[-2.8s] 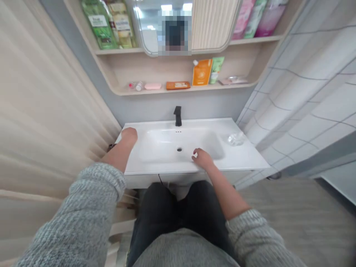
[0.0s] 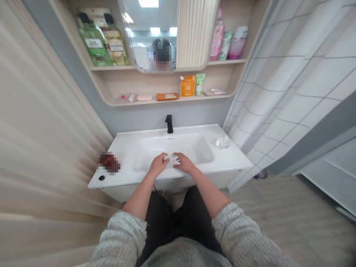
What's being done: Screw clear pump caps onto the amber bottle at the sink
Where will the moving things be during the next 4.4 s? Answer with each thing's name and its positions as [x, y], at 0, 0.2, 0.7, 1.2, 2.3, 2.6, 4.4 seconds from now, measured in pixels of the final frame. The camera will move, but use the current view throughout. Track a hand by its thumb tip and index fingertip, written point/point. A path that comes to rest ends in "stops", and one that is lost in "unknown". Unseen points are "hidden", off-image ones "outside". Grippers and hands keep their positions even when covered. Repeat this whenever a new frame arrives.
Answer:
clear pump cap: [166, 157] [167, 158] [166, 156] [166, 157] [162, 156] [161, 153] hidden
left hand: [167, 159]/[168, 157] [168, 160]/[167, 161] [167, 159]/[167, 156] [167, 156]/[166, 161] [162, 153]/[162, 157] [162, 153]/[161, 153] [135, 152]/[133, 153]

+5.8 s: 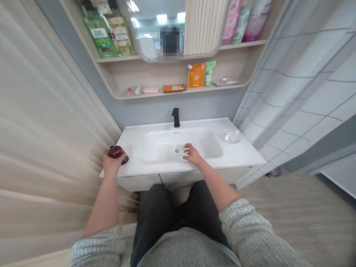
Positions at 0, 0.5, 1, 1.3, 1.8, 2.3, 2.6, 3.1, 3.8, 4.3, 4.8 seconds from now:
amber bottle: [118, 154] [132, 143] [163, 145] [165, 148] [167, 149] [167, 149] [166, 150] [164, 148] stops
left hand: [126, 155]/[109, 150] [141, 144]/[132, 138] [168, 151]/[162, 141] [168, 153]/[164, 143] [167, 154]/[167, 144] [167, 155]/[169, 144] [167, 154]/[169, 144] [167, 153]/[170, 143] [167, 151]/[171, 143] stops

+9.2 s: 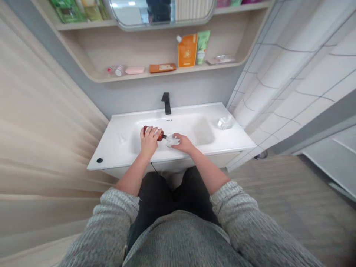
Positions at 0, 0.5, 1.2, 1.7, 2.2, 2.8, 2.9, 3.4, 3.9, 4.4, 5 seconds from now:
amber bottle: [154, 133] [154, 131] [155, 130] [155, 130] [155, 129] [155, 128] [155, 128] [156, 127] [157, 126] [159, 123] [160, 121]
left hand: [156, 137]/[162, 130] [157, 136]/[163, 128] [157, 135]/[164, 128] [157, 135]/[164, 128] [157, 134]/[165, 127] [158, 133]/[165, 127] [158, 133]/[165, 127] [158, 133]/[166, 127] [159, 132]/[167, 126] [161, 129]/[169, 124] [164, 128]/[172, 124]

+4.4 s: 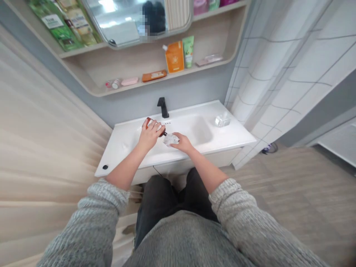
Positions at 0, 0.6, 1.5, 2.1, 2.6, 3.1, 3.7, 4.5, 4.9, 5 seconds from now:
amber bottle: [156, 127] [156, 125] [156, 124] [139, 138] [102, 148] [105, 149] stops
clear pump cap: [126, 146] [126, 146] [126, 146] [126, 146] [126, 146] [126, 146] [136, 142] [154, 135] [167, 137] [168, 137]
left hand: [158, 133]/[166, 127] [160, 132]/[167, 127] [160, 132]/[168, 128] [142, 138]/[133, 131] [109, 148]/[96, 147] [105, 151]/[98, 149] [131, 147]/[132, 146] [154, 136]/[157, 134] [166, 137]/[168, 136] [168, 137]/[168, 138]

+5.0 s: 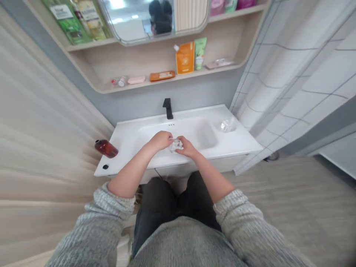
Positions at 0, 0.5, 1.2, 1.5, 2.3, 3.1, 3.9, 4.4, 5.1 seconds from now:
clear plastic bottle: [176, 145] [177, 144] [176, 146] [177, 146] [176, 147] [176, 144] [232, 140] [233, 140] [234, 137]
clear pump cap: [172, 139] [173, 140] [175, 142] [174, 141] [172, 142] [172, 141] [236, 137] [238, 138] [239, 134]
left hand: [172, 140]/[172, 141] [174, 140]/[176, 132] [174, 145]/[177, 141] [174, 144]/[175, 141] [172, 145]/[171, 143] [153, 142]/[152, 143] [154, 151]/[154, 153] [151, 146]/[152, 153] [109, 166]/[107, 162]
right hand: [176, 151]/[176, 140] [176, 150]/[176, 140] [176, 151]/[176, 141] [176, 151]/[176, 141] [176, 152]/[175, 142] [176, 150]/[178, 140] [228, 139]/[239, 134] [230, 136]/[234, 130] [190, 148]/[189, 148]

